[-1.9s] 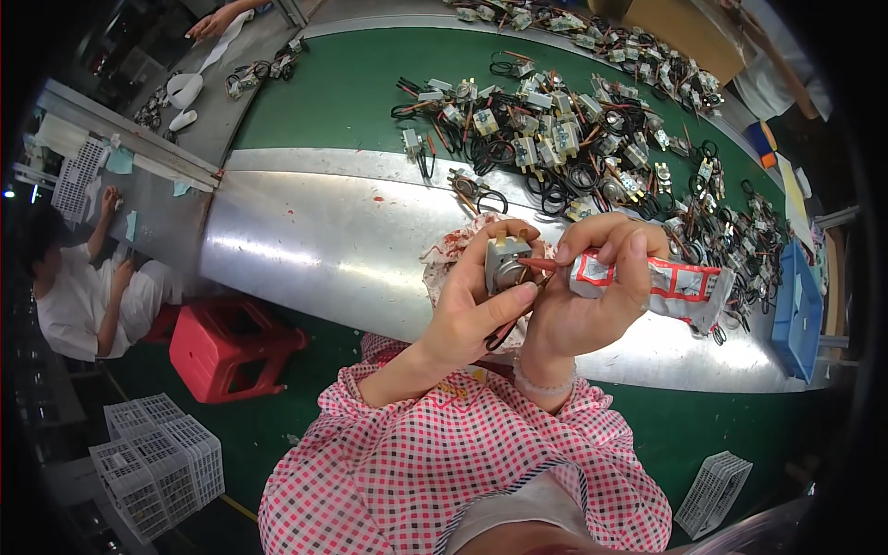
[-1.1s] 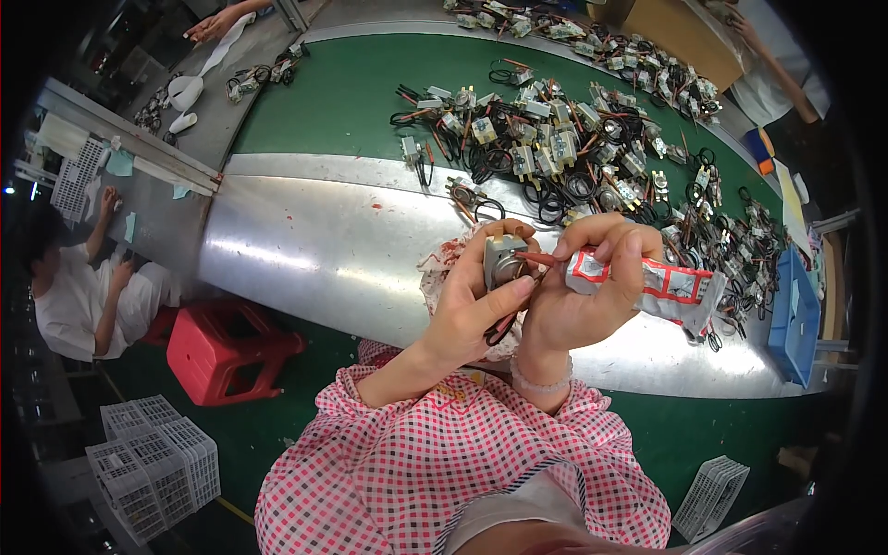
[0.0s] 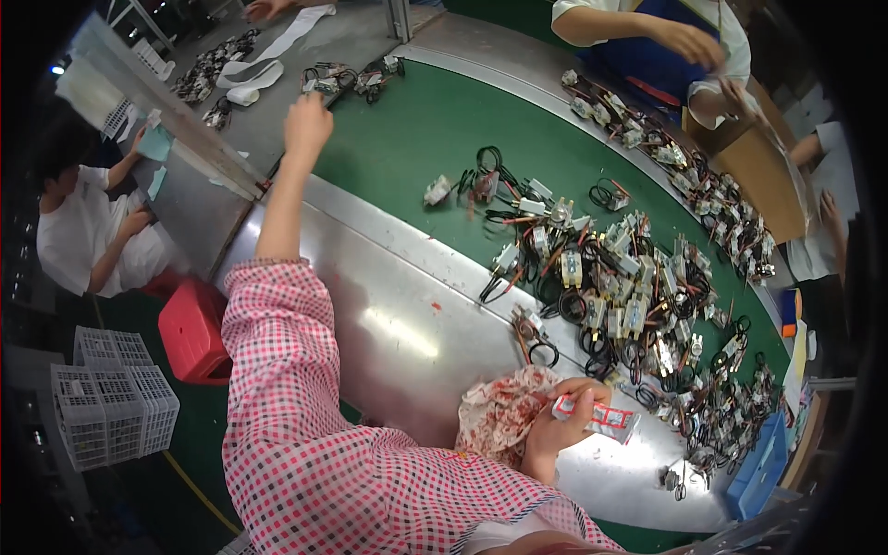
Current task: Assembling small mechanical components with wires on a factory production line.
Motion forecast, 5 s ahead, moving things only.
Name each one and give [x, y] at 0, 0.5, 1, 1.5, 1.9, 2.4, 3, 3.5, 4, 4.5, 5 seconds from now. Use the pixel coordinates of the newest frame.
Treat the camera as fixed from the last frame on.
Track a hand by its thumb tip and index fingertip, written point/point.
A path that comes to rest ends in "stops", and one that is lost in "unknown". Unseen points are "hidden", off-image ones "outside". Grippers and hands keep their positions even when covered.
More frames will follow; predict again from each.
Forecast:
red and silver glue tube: [597, 416] [598, 401] [641, 489] [612, 530] [613, 526] [611, 522] [652, 473] [556, 450] [570, 466] [637, 502] [629, 548]
metal thermostat with coiled black wire: hidden [424, 174] [497, 393] [525, 470] [528, 471] [526, 469] [322, 311] hidden hidden hidden hidden
metal thermostat with coiled black wire: hidden hidden hidden hidden hidden hidden hidden hidden [294, 90] [403, 197] [558, 480]
left hand: [339, 109]/[329, 102] [438, 196]/[430, 169] [471, 369]/[516, 368] [515, 438]/[542, 460] [521, 440]/[547, 458] [519, 439]/[547, 457] [299, 299]/[335, 304] [326, 114]/[315, 104] [308, 86]/[288, 92] [366, 172]/[408, 143] [556, 505]/[596, 444]
right hand: [592, 388]/[581, 396] [592, 376]/[580, 384] [657, 464]/[635, 461] [620, 511]/[611, 495] [620, 506]/[611, 491] [616, 502]/[607, 486] [658, 443]/[644, 447] [541, 418]/[542, 418] [574, 448]/[577, 446] [638, 466]/[630, 472] [650, 538]/[629, 519]

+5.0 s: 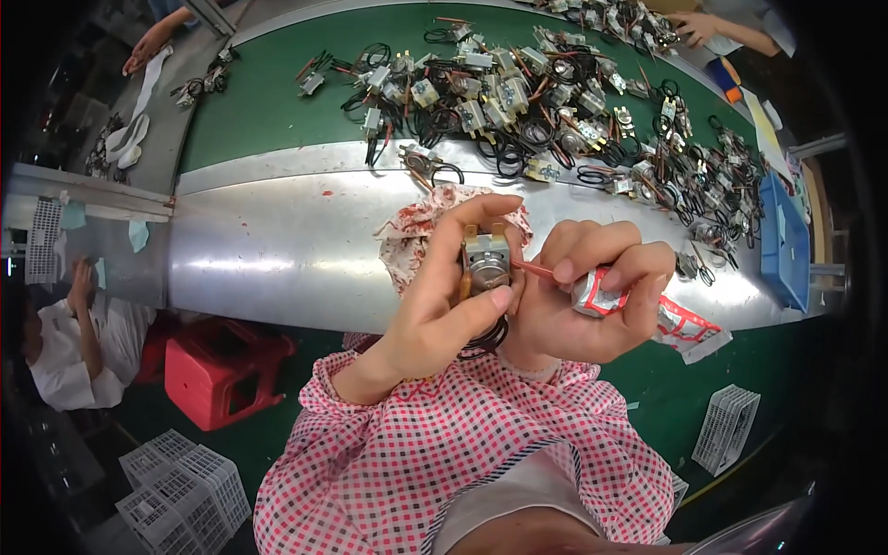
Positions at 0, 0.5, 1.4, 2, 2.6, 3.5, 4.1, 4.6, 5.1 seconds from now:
red and silver glue tube: [652, 312] [645, 292] [625, 316] [568, 252] [540, 243] [655, 287] [676, 270] [649, 268] [621, 300]
metal thermostat with coiled black wire: [487, 264] [494, 256] [496, 258] [261, 182] hidden hidden hidden hidden hidden
metal thermostat with coiled black wire: hidden hidden hidden hidden [195, 93] [239, 131] [403, 226] [431, 211] [470, 232]
left hand: [507, 297]/[508, 201] [511, 289]/[514, 207] [513, 284]/[515, 206] [275, 166]/[264, 158] [201, 102]/[184, 93] [216, 137]/[243, 114] [369, 188]/[416, 190] [448, 234]/[447, 187] [495, 256]/[493, 209]
right hand: [672, 282]/[620, 270] [644, 257]/[601, 251] [608, 254]/[577, 258] [545, 214]/[533, 230] [485, 240]/[486, 225] [630, 249]/[600, 261] [698, 244]/[653, 218] [655, 227]/[612, 213] [628, 260]/[578, 254]

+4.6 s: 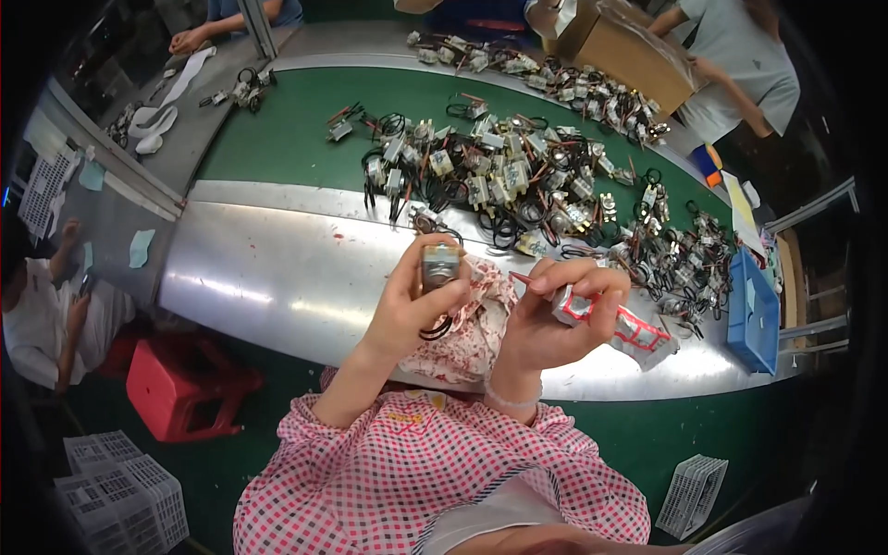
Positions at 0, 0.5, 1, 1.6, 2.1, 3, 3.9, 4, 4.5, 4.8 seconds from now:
red and silver glue tube: [615, 323] [592, 346] [592, 333] [587, 327] [590, 339] [477, 313] [505, 288] [509, 295] [537, 292] [549, 291]
metal thermostat with coiled black wire: [440, 268] [471, 290] [474, 290] [472, 290] [484, 278] [412, 308] [296, 196] hidden hidden hidden
metal thermostat with coiled black wire: hidden hidden hidden hidden hidden hidden hidden hidden [223, 100] [182, 134]
left hand: [453, 289]/[456, 250] [490, 311]/[491, 273] [491, 311]/[492, 271] [488, 311]/[490, 269] [496, 297]/[498, 262] [402, 317]/[397, 295] [304, 196]/[304, 193] [227, 119]/[223, 110] [226, 105]/[217, 103] [186, 135]/[188, 130]
right hand: [621, 291]/[588, 280] [598, 315]/[559, 311] [595, 299]/[557, 301] [586, 291]/[554, 297] [588, 295]/[557, 296] [454, 300]/[452, 311] [483, 277]/[473, 293] [487, 287]/[481, 306] [532, 168]/[526, 186] [569, 258]/[560, 265]

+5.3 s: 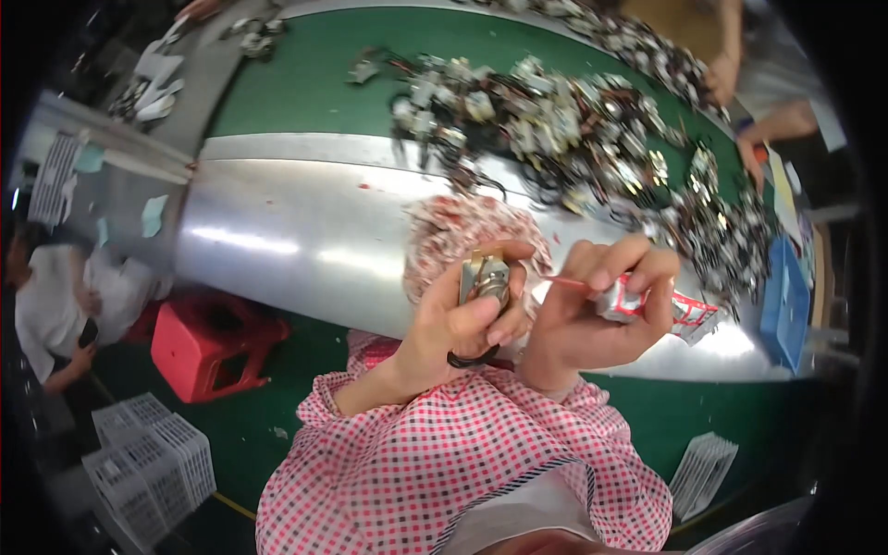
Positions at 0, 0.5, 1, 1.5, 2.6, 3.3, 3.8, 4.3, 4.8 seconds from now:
red and silver glue tube: [658, 308] [667, 346] [665, 338] [661, 330] [517, 282] [573, 277] [655, 310] [678, 340] [673, 329]
metal thermostat with coiled black wire: [487, 280] [524, 316] [517, 309] [513, 306] [383, 66] stops
metal thermostat with coiled black wire: hidden hidden hidden hidden hidden [243, 24] [311, 96] [538, 308] [540, 305]
left hand: [481, 285]/[526, 244] [527, 339]/[566, 288] [524, 326]/[558, 280] [520, 318]/[555, 275] [313, 111]/[309, 98] [246, 28]/[237, 25] [281, 90]/[300, 62] [553, 343]/[578, 235] [561, 343]/[581, 241]
right hand: [679, 277]/[640, 286] [682, 318]/[644, 325] [670, 309]/[633, 309] [656, 299]/[625, 304] [485, 260]/[489, 256] [517, 271]/[519, 265] [652, 285]/[631, 299] [699, 309]/[663, 313] [687, 298]/[651, 299]

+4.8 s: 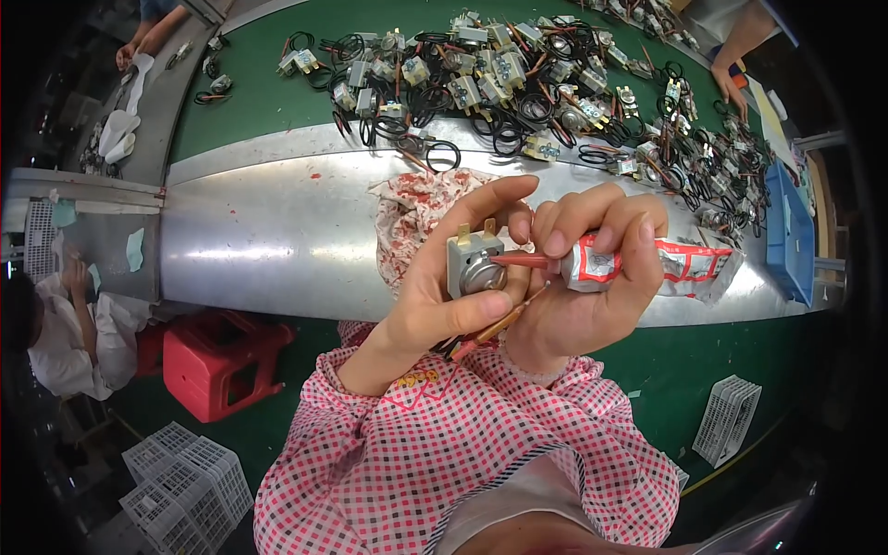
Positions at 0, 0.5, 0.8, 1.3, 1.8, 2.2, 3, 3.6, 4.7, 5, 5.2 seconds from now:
red and silver glue tube: [647, 265] [651, 267] [643, 279] [594, 211] [494, 277] [551, 273] [670, 294] [652, 294] [624, 195] [506, 237] [496, 263]
metal thermostat with coiled black wire: [476, 264] [480, 265] [472, 256] [260, 232] hidden hidden hidden hidden hidden hidden hidden
metal thermostat with coiled black wire: [219, 85] [219, 85] [219, 85] [219, 85] [219, 85] [207, 120] [475, 268] [486, 272] [270, 201] [184, 204] hidden
left hand: [504, 304]/[517, 182] [509, 308]/[524, 184] [504, 290]/[515, 178] [241, 215]/[250, 194] [216, 91]/[200, 69] [214, 117]/[201, 109] [518, 310]/[509, 227] [530, 296]/[516, 227] [280, 214]/[271, 189] [184, 199]/[173, 200] [239, 63]/[232, 53]
right hand: [656, 223]/[611, 232] [656, 221]/[611, 235] [639, 226]/[599, 232] [579, 176]/[562, 196] [471, 246]/[474, 235] [519, 246]/[523, 254] [687, 258]/[636, 265] [641, 253]/[601, 264] [618, 164]/[592, 190] [482, 215]/[485, 213] [465, 243]/[457, 226]

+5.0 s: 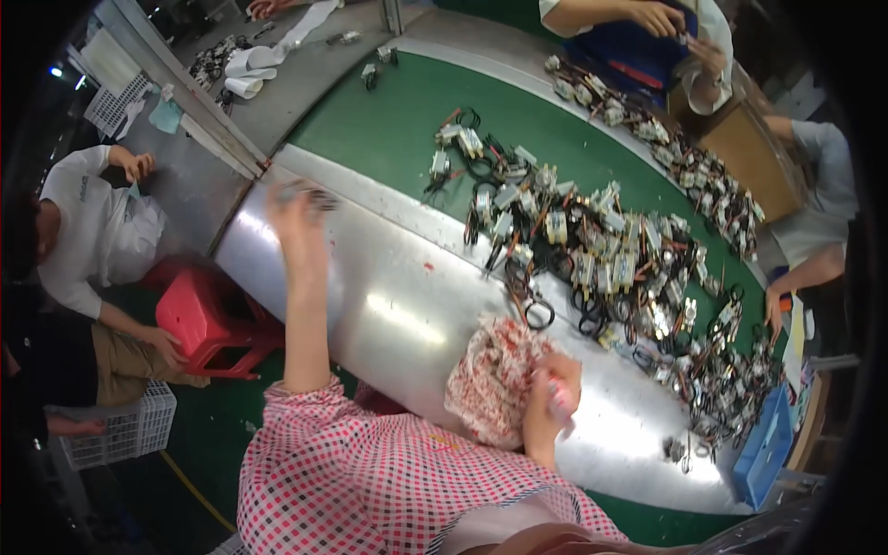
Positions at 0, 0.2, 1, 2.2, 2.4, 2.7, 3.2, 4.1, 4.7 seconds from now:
red and silver glue tube: [558, 397] [539, 412] [606, 409] [697, 497] [697, 492] [689, 492] [630, 421] [575, 389] [582, 388]
red-stained white rag: [498, 379] [498, 379] [498, 379] [498, 379] [498, 379] [498, 379] [498, 379] [550, 369] [548, 370]
metal thermostat with coiled black wire: [369, 72] [369, 72] [413, 110] [614, 431] [615, 429] [618, 418] [536, 228] hidden hidden
left hand: [304, 197]/[289, 186] [416, 100]/[413, 83] [413, 84]/[418, 77] [606, 411]/[642, 356] [608, 410]/[643, 355] [611, 397]/[642, 341] [535, 239]/[534, 210] [508, 400]/[518, 386] [512, 396]/[530, 383]
right hand: [549, 372]/[551, 371] [523, 384]/[526, 370] [584, 391]/[590, 389] [712, 469]/[686, 453] [709, 464]/[683, 451] [701, 456]/[677, 442] [619, 388]/[615, 391] [554, 374]/[545, 380] [579, 366]/[559, 383]

